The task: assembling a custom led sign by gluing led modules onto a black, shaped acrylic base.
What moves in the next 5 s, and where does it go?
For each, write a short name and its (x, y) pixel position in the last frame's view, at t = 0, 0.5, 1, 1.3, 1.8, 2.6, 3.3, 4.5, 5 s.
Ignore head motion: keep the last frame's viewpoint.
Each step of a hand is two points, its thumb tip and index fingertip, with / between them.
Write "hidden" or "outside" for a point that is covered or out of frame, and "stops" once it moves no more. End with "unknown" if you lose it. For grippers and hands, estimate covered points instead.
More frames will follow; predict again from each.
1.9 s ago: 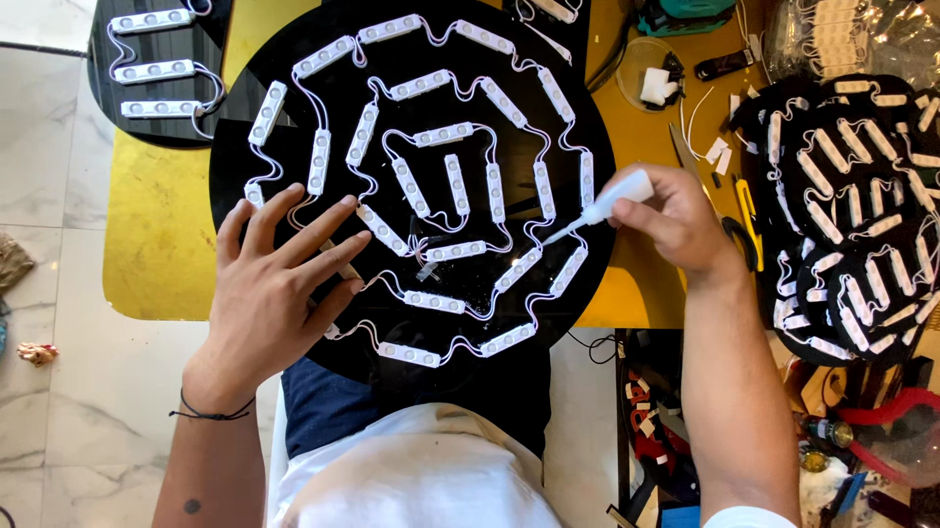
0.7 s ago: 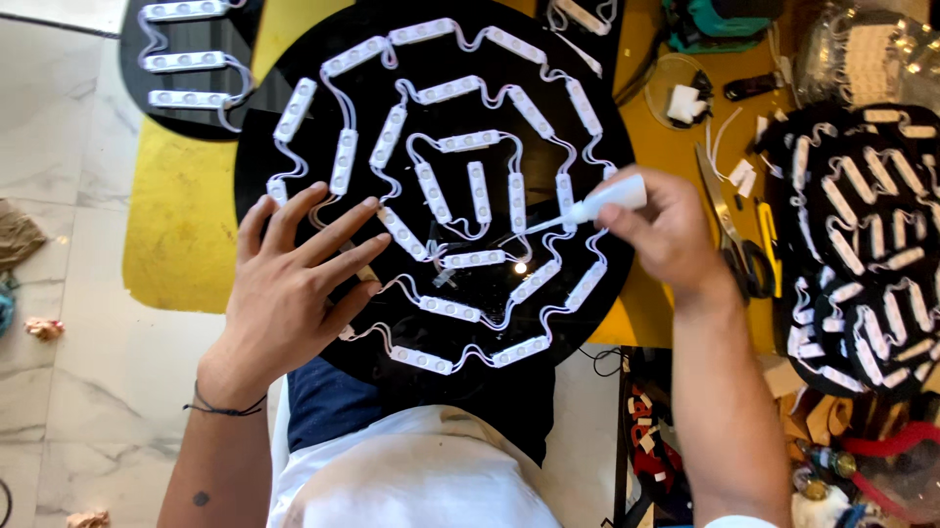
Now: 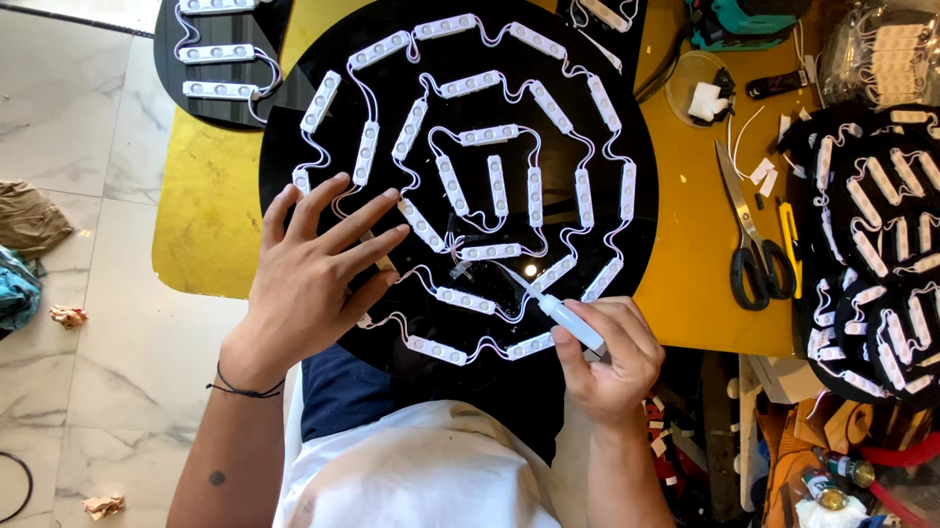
small white glue bottle with long nozzle: (571, 323) (569, 328) (656, 353) (649, 371) (628, 424) (637, 435) (517, 396) (499, 450) (499, 451)
right hand: (557, 325)/(566, 306) (557, 331)/(568, 312) (649, 360)/(649, 337) (644, 380)/(642, 358) (620, 430)/(617, 408) (629, 440)/(629, 417) (508, 400)/(520, 378) (489, 455)/(502, 431) (489, 455)/(502, 434)

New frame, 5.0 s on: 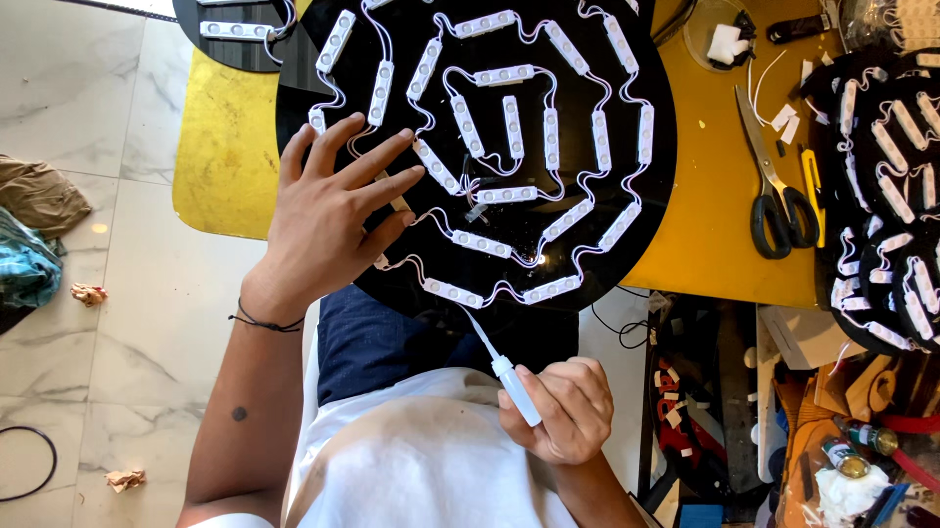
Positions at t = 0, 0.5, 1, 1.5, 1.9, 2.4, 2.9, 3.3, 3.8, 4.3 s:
small white glue bottle with long nozzle: (515, 389) (577, 360) (662, 259) (676, 232) (651, 197) (638, 203) (677, 218) (687, 216) (687, 198) (603, 193)
left hand: (415, 209)/(423, 174) (408, 204)/(414, 171) (327, 196)/(335, 173) (325, 187)/(321, 154) (319, 171)/(323, 147) (323, 173)/(325, 147) (325, 171)/(324, 148) (327, 169)/(323, 145) (317, 165)/(318, 141) (316, 163)/(310, 137)
right hand: (505, 393)/(518, 372) (564, 374)/(573, 351) (651, 264)/(661, 251) (669, 236)/(673, 223) (639, 197)/(648, 186) (630, 204)/(637, 191) (672, 219)/(676, 209) (678, 217)/(685, 208) (678, 200)/(686, 191) (592, 198)/(594, 185)

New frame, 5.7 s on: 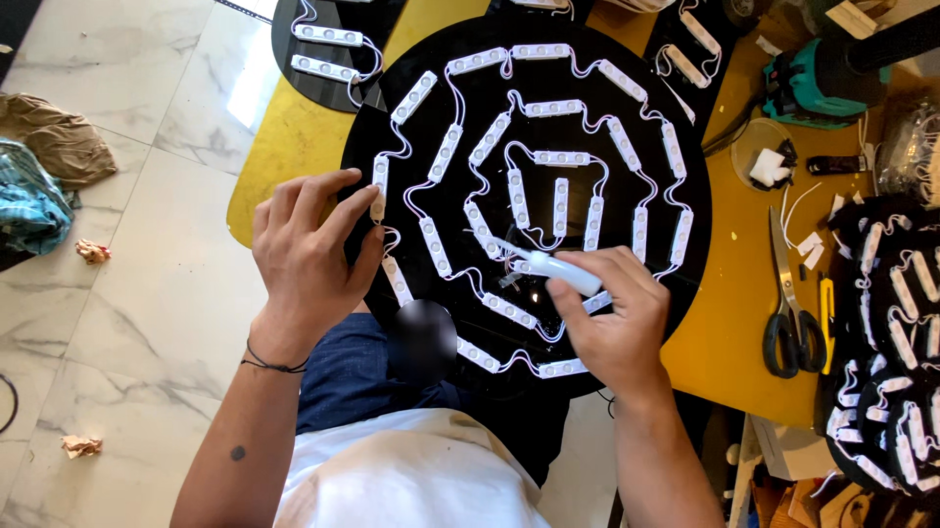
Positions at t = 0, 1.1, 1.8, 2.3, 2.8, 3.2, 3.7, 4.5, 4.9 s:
small white glue bottle with long nozzle: (562, 271) (544, 306) (502, 321) (507, 300) (496, 295) (509, 344) (478, 231) (465, 247) (474, 224)
left hand: (378, 226)/(376, 193) (368, 224)/(376, 196) (357, 227)/(375, 194) (354, 225)/(376, 193) (359, 223)/(368, 187) (352, 220)/(367, 192) (359, 227)/(373, 194) stops
right hand: (550, 274)/(553, 259) (532, 309)/(532, 294) (488, 326)/(488, 309) (493, 304)/(496, 286) (485, 301)/(489, 284) (498, 350)/(502, 332) (464, 232)/(473, 218) (448, 247)/(456, 235) (458, 226)/(469, 215)

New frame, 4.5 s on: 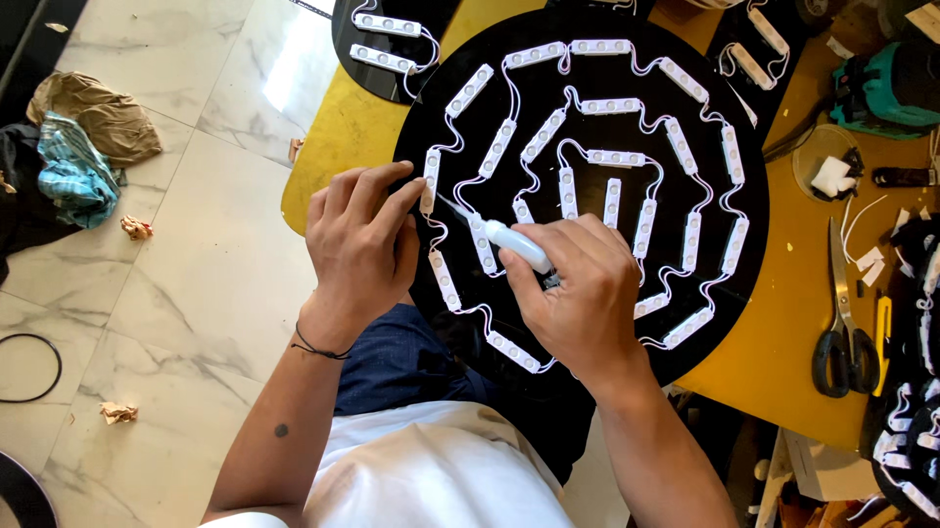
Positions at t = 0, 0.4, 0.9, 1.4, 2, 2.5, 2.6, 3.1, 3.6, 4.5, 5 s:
small white glue bottle with long nozzle: (517, 245) (528, 221) (567, 162) (559, 139) (559, 139) (598, 179) (601, 194) (591, 199) (593, 199) (594, 206) (589, 282)
right hand: (500, 244)/(508, 232) (511, 223)/(522, 212) (554, 166)/(569, 156) (548, 138)/(555, 132) (547, 136)/(553, 132) (583, 178)/(593, 175) (590, 193)/(597, 188) (581, 195)/(587, 190) (583, 198)/(590, 191) (580, 206)/(591, 198) (578, 280)/(578, 270)

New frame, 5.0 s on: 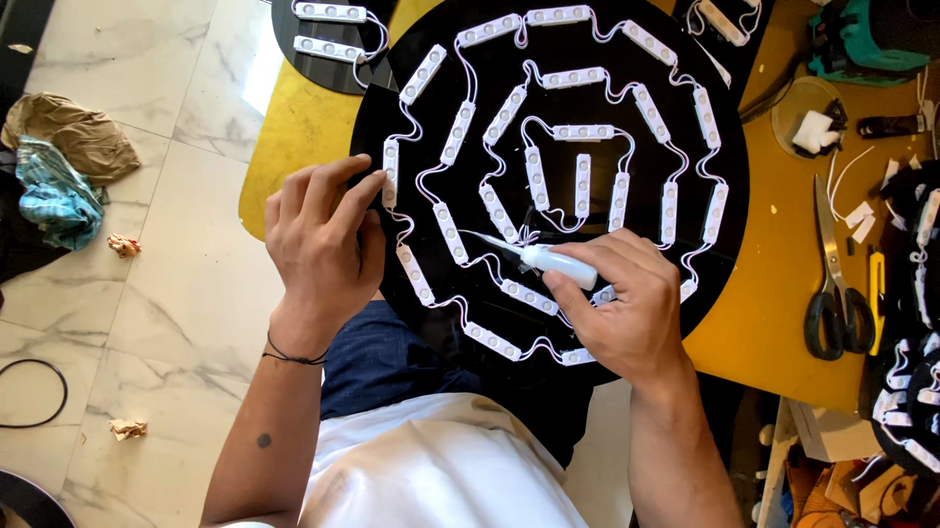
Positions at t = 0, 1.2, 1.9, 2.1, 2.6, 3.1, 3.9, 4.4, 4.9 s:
small white glue bottle with long nozzle: (558, 265) (568, 88) (626, 79) (629, 76) (652, 80) (734, 111) (704, 125) (634, 153) (604, 161)
right hand: (547, 264)/(547, 254) (557, 90)/(562, 77) (614, 77)/(626, 62) (614, 74)/(626, 63) (635, 75)/(644, 64) (724, 107)/(732, 99) (689, 121)/(699, 108) (615, 156)/(624, 135) (591, 162)/(599, 148)

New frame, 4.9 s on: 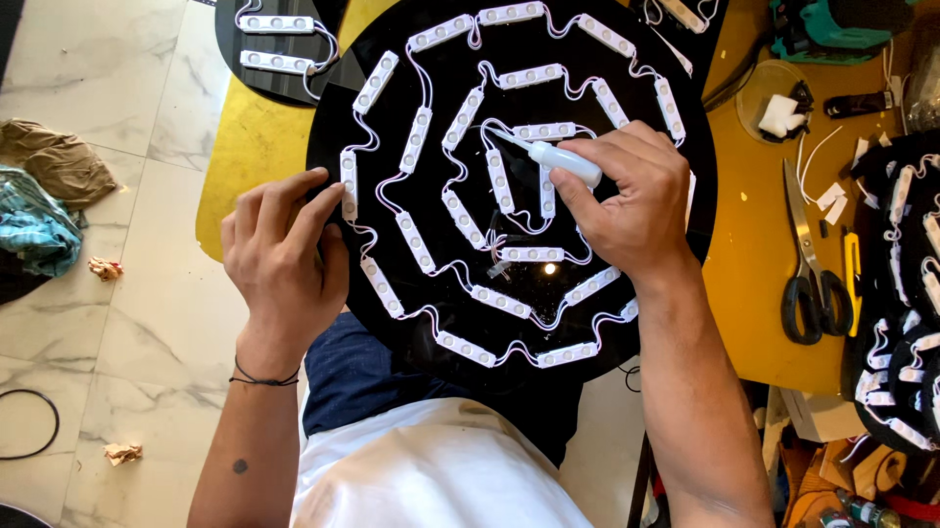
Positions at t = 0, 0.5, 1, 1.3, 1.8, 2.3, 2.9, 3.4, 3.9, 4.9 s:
small white glue bottle with long nozzle: (564, 161) (580, 161) (573, 204) (578, 217) (612, 218) (608, 220) (508, 326) (495, 327) (512, 336) (611, 361)
right hand: (551, 164)/(558, 149) (565, 163)/(570, 148) (554, 207)/(558, 199) (559, 224)/(560, 209) (591, 227)/(592, 209) (582, 228)/(586, 212) (492, 325)/(509, 311) (492, 321)/(499, 316) (507, 329)/(514, 322) (594, 362)/(611, 349)

